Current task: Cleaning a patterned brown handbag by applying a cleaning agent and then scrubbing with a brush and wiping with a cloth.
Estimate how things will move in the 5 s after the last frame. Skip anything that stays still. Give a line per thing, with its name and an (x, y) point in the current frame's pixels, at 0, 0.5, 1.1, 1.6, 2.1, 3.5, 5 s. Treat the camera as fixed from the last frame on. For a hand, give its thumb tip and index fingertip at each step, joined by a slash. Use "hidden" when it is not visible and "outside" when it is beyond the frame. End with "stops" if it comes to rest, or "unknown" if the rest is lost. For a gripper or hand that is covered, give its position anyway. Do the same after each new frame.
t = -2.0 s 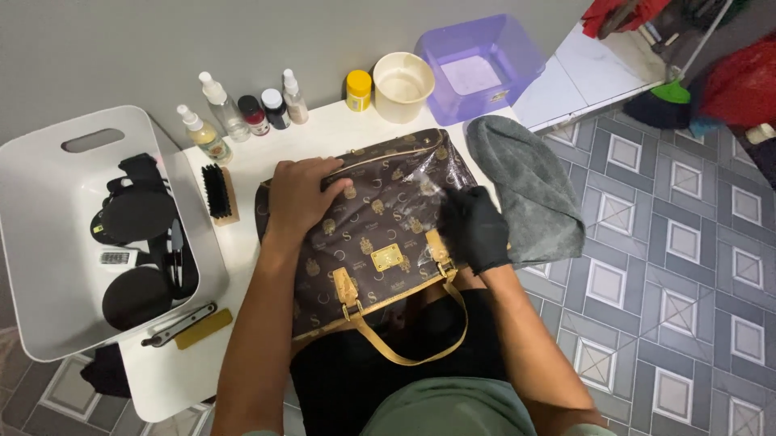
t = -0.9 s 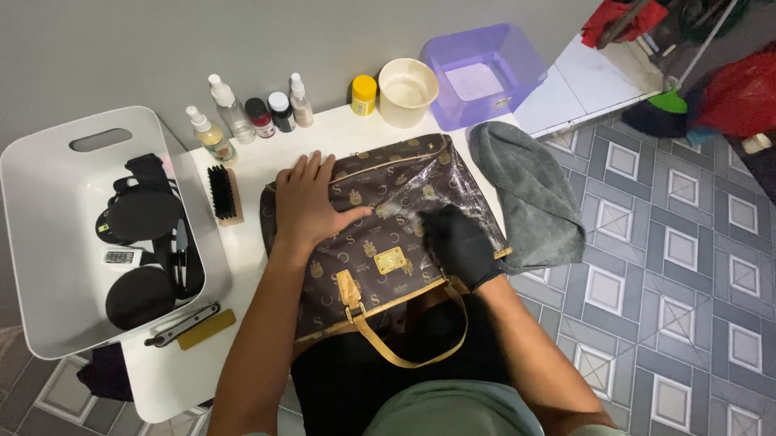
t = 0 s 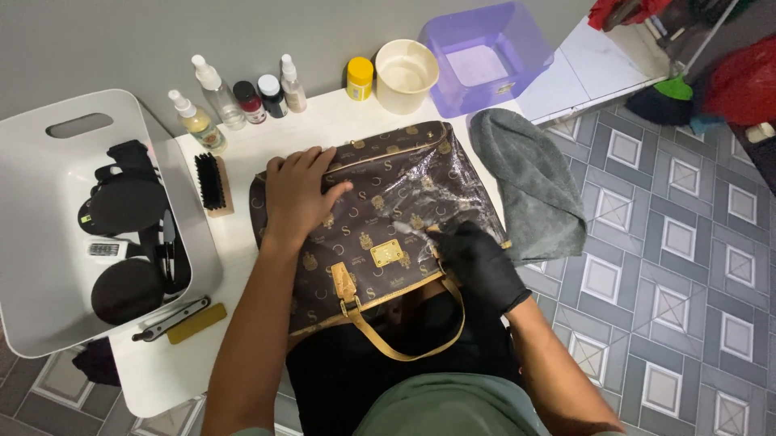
small toothbrush: (422, 234) (451, 204) (413, 67) (433, 106) (431, 242) (422, 258) (426, 261)
left hand: (351, 184)/(332, 149) (328, 186)/(312, 157) (322, 170)/(304, 152) (320, 173)/(304, 156) (322, 174)/(304, 154) stops
right hand: (438, 257)/(429, 233) (465, 223)/(464, 217) (432, 80)/(430, 76) (446, 114)/(449, 112) (439, 269)/(434, 253) (438, 280)/(433, 270) (446, 276)/(437, 266)

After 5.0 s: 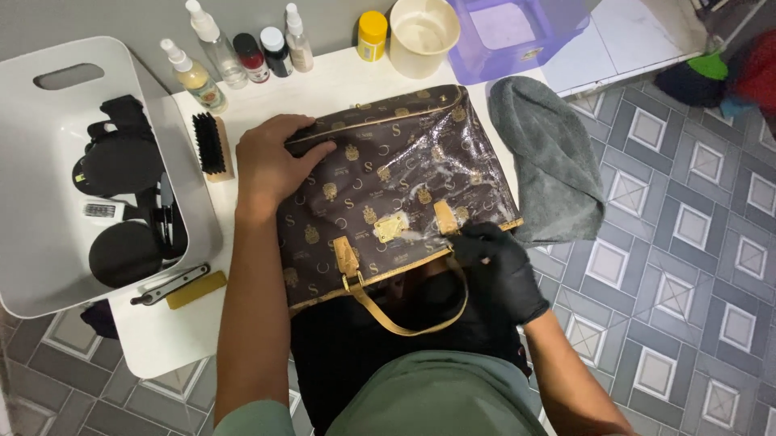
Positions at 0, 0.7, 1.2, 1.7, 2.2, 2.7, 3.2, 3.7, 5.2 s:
small toothbrush: (436, 237) (408, 220) (428, 226) (437, 230) (417, 219) (404, 217) (415, 234) (420, 238) (460, 232)
right hand: (457, 254)/(448, 243) (430, 238)/(418, 220) (450, 241)/(437, 233) (456, 245)/(446, 236) (434, 237)/(424, 230) (428, 234)/(421, 227) (430, 246)/(428, 244) (449, 246)/(435, 244) (482, 245)/(473, 235)

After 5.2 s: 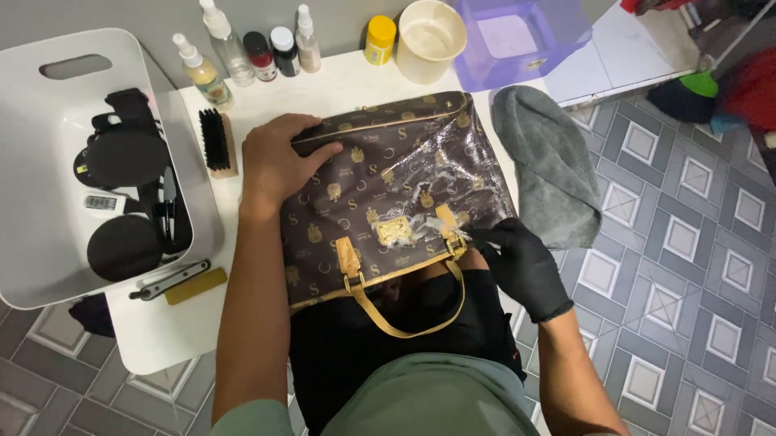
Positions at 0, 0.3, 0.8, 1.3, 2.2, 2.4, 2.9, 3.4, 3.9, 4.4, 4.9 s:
small toothbrush: (461, 234) (442, 252) (408, 278) (427, 274) (456, 265) (422, 274) (466, 229) (433, 259) (432, 257) (402, 284) (442, 238)
right hand: (482, 247)/(473, 237) (457, 276)/(453, 259) (429, 312)/(418, 283) (457, 298)/(444, 272) (474, 303)/(467, 283) (451, 298)/(434, 279) (478, 254)/(471, 245) (437, 257)/(423, 219) (436, 281)/(433, 283) (443, 279)/(432, 248) (451, 267)/(448, 251)

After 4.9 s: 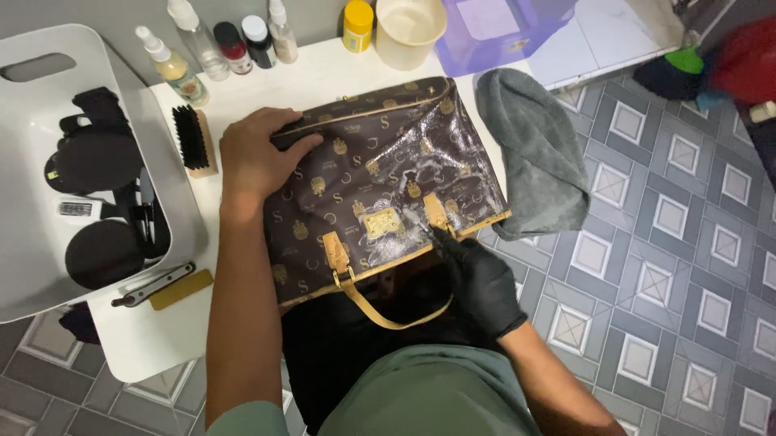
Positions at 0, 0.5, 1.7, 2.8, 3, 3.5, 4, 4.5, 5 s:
small toothbrush: (429, 229) (454, 93) (368, 89) (430, 24) (417, 83) (356, 109) (402, 108) (381, 98) (380, 108)
right hand: (439, 258)/(436, 242) (468, 116)/(469, 101) (386, 127)/(390, 91) (457, 30)/(457, 24) (452, 86)/(440, 69) (368, 88)/(380, 89) (405, 56)/(413, 59) (402, 65)/(404, 71) (401, 64)/(404, 68)

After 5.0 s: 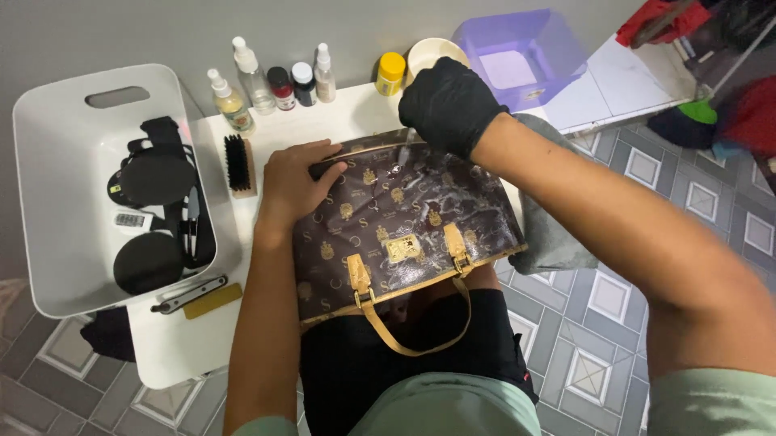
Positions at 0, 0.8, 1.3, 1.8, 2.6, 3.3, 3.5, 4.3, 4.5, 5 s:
small toothbrush: (405, 145) (419, 152) (400, 168) (420, 202) (421, 192) (436, 174) (407, 192) (439, 188) (401, 218) (439, 200)
right hand: (426, 109)/(428, 112) (401, 119)/(418, 122) (424, 163)/(422, 155) (434, 223)/(432, 212) (437, 203)/(433, 194) (451, 193)/(448, 179) (421, 213)/(414, 191) (447, 206)/(455, 200) (410, 248)/(419, 234) (445, 222)/(447, 210)

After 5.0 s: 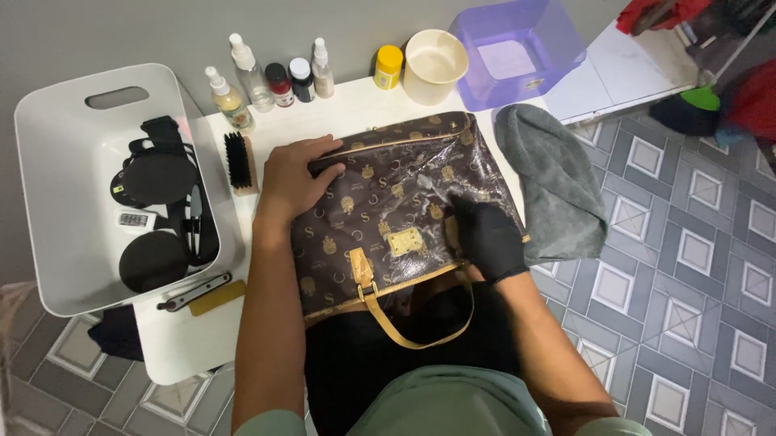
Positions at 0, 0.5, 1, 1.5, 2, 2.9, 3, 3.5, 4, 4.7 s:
small toothbrush: (441, 195) (406, 240) (452, 207) (423, 238) (432, 232) (433, 235) (420, 250) (435, 243) (440, 256) (434, 244)
right hand: (449, 217)/(450, 204) (428, 263)/(421, 256) (467, 232)/(465, 215) (442, 265)/(439, 251) (442, 269)/(448, 256) (448, 273)/(445, 248) (439, 272)/(444, 249) (450, 273)/(459, 272) (448, 281)/(449, 270) (446, 266)/(442, 251)

